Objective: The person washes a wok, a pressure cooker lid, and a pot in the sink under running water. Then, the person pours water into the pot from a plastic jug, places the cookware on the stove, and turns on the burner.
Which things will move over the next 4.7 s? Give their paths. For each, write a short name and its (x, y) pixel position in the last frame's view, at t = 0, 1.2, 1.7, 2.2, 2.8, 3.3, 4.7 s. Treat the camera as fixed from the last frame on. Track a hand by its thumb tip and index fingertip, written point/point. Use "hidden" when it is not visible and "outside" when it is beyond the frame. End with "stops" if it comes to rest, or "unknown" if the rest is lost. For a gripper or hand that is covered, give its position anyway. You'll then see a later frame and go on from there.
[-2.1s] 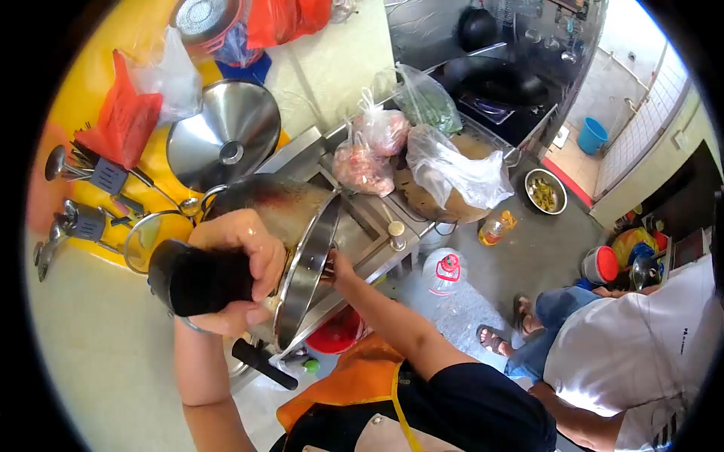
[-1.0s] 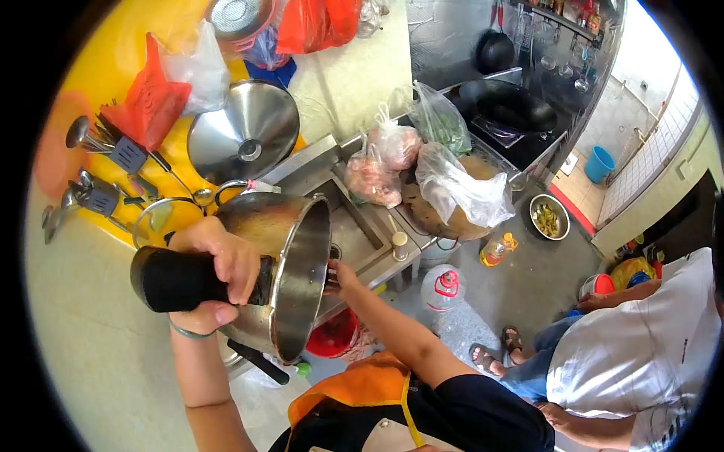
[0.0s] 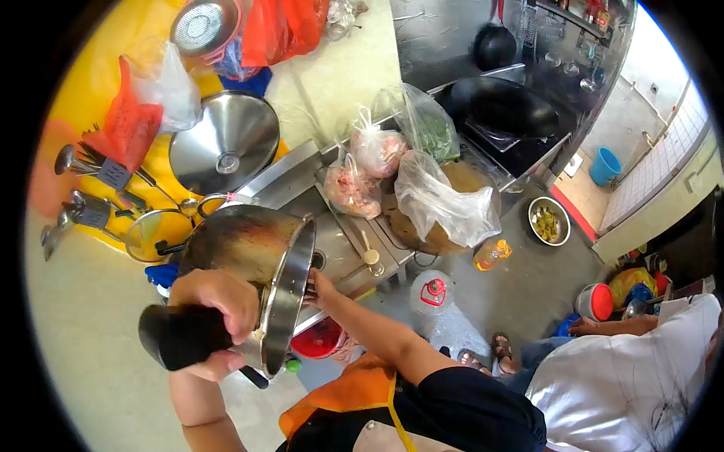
steel pressure cooker pot with black handles: (253, 280) (257, 279) (244, 277) (232, 290) (381, 343) (423, 366) (403, 345)
left hand: (249, 370)/(222, 328) (316, 430)/(321, 423) (240, 388)/(236, 373) (158, 337)/(137, 298) (356, 329)/(323, 340) (394, 438)/(396, 430) (425, 396)/(430, 396)
right hand: (308, 268)/(299, 276) (309, 261)/(298, 271) (302, 267)/(294, 277) (297, 267)/(292, 285) (396, 315)/(398, 326) (421, 319)/(426, 324) (387, 314)/(384, 311)

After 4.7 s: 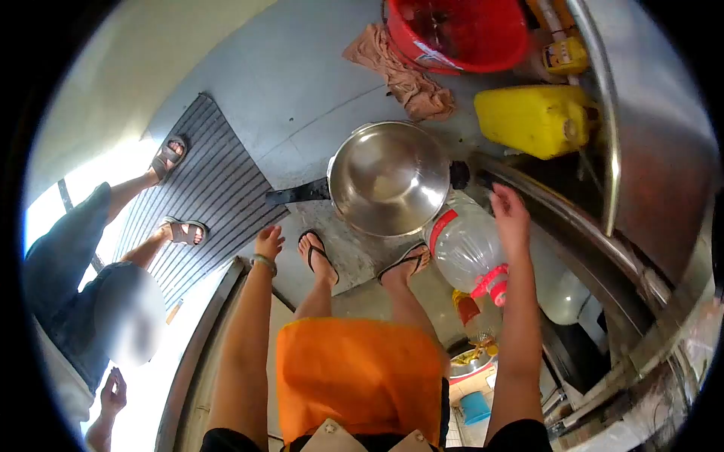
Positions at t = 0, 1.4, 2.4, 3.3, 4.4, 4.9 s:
large clear plastic water jug with red handle: (468, 249) (468, 249) (474, 360) (297, 270) (291, 263) (291, 264)
red plastic jug cap: (502, 293) (620, 430) stops
left hand: (277, 223)/(276, 226) (286, 289)/(277, 275) (383, 303)/(377, 296) (232, 304)/(238, 308) (244, 310)/(241, 318) (245, 313)/(242, 318)
right hand: (493, 196)/(496, 186) outside/(620, 451) outside (324, 287)/(345, 276) (328, 249)/(344, 243) (329, 250)/(341, 233)

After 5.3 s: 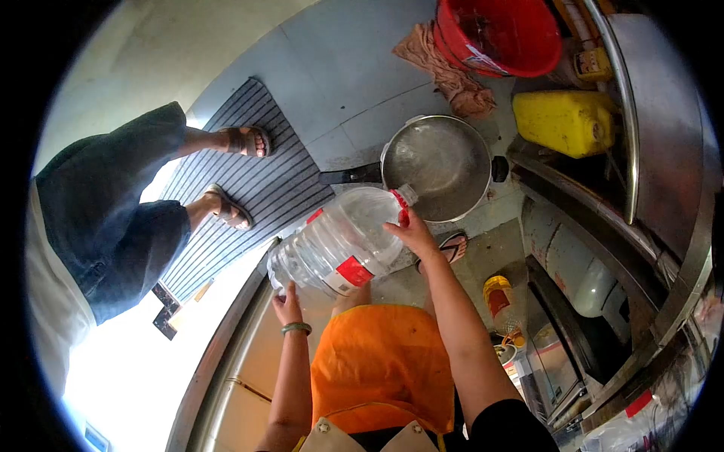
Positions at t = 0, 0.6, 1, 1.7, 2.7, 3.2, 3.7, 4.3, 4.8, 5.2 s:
steel pressure cooker pot with black handles: (436, 168) (436, 168) (436, 168) (436, 168) (436, 168) (438, 167) (433, 229) outside outside outside
large clear plastic water jug with red handle: (338, 241) (339, 242) (339, 241) (413, 294) (509, 244) (502, 249) stops
left hand: (290, 283)/(287, 290) (289, 282)/(286, 292) (290, 283)/(286, 292) (328, 233)/(346, 235) (339, 242)/(328, 233) (338, 185)/(334, 163) (277, 234)/(270, 225) outside outside outside
right hand: (385, 226)/(397, 204) (386, 227)/(402, 222) (387, 231)/(399, 219) (453, 416)/(457, 401) (515, 279)/(516, 279) (503, 165)/(508, 164) (521, 236)/(508, 236) (502, 448)/(494, 434) outside outside

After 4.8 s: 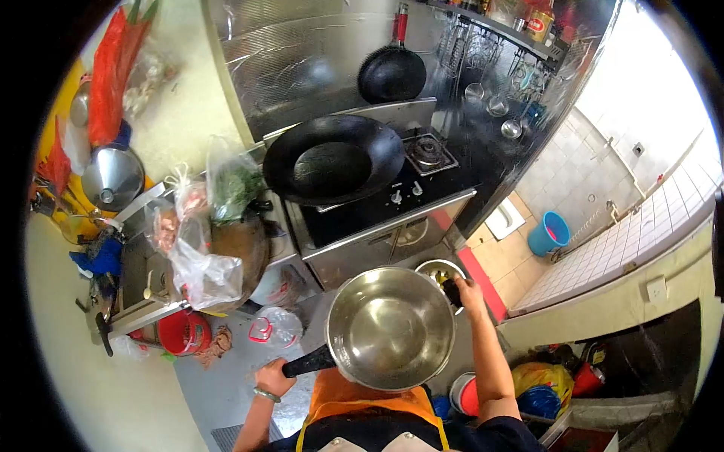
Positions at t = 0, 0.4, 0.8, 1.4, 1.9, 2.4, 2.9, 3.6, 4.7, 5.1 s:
steel pressure cooker pot with black handles: (390, 329) (464, 232) (464, 150) (444, 125) (439, 116) (439, 115) (437, 116) stops
left hand: (293, 376)/(285, 367) (381, 289)/(371, 281) (431, 210)/(417, 202) (481, 170)/(462, 163) (506, 158)/(490, 157) (504, 149)/(495, 150) (445, 203)/(442, 202) (440, 230)/(436, 231) (391, 337)/(389, 341) (398, 377)/(397, 379)
right hand: (458, 276)/(457, 283) (512, 179)/(511, 192) (480, 99)/(481, 110) (425, 74)/(426, 87) (425, 61)/(417, 68) (506, 144)/(503, 143) (501, 145)/(499, 133) (505, 130)/(505, 121) (411, 189)/(415, 193) (413, 189)/(416, 191)

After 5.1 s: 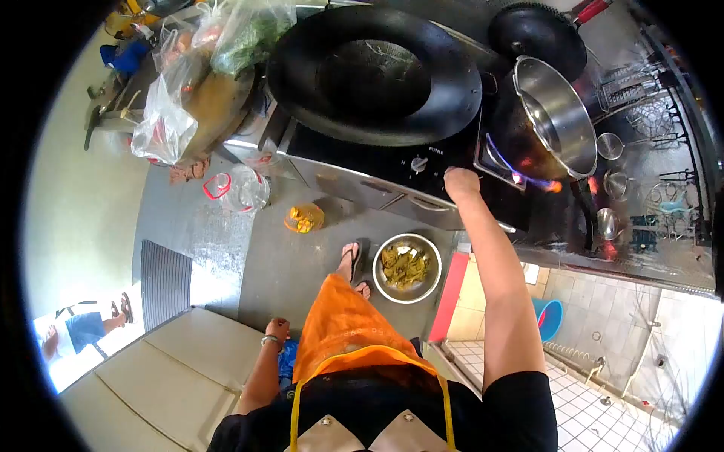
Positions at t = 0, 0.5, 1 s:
left hand: (288, 323)/(287, 323) (261, 317)/(261, 318) (233, 321)/(233, 322)

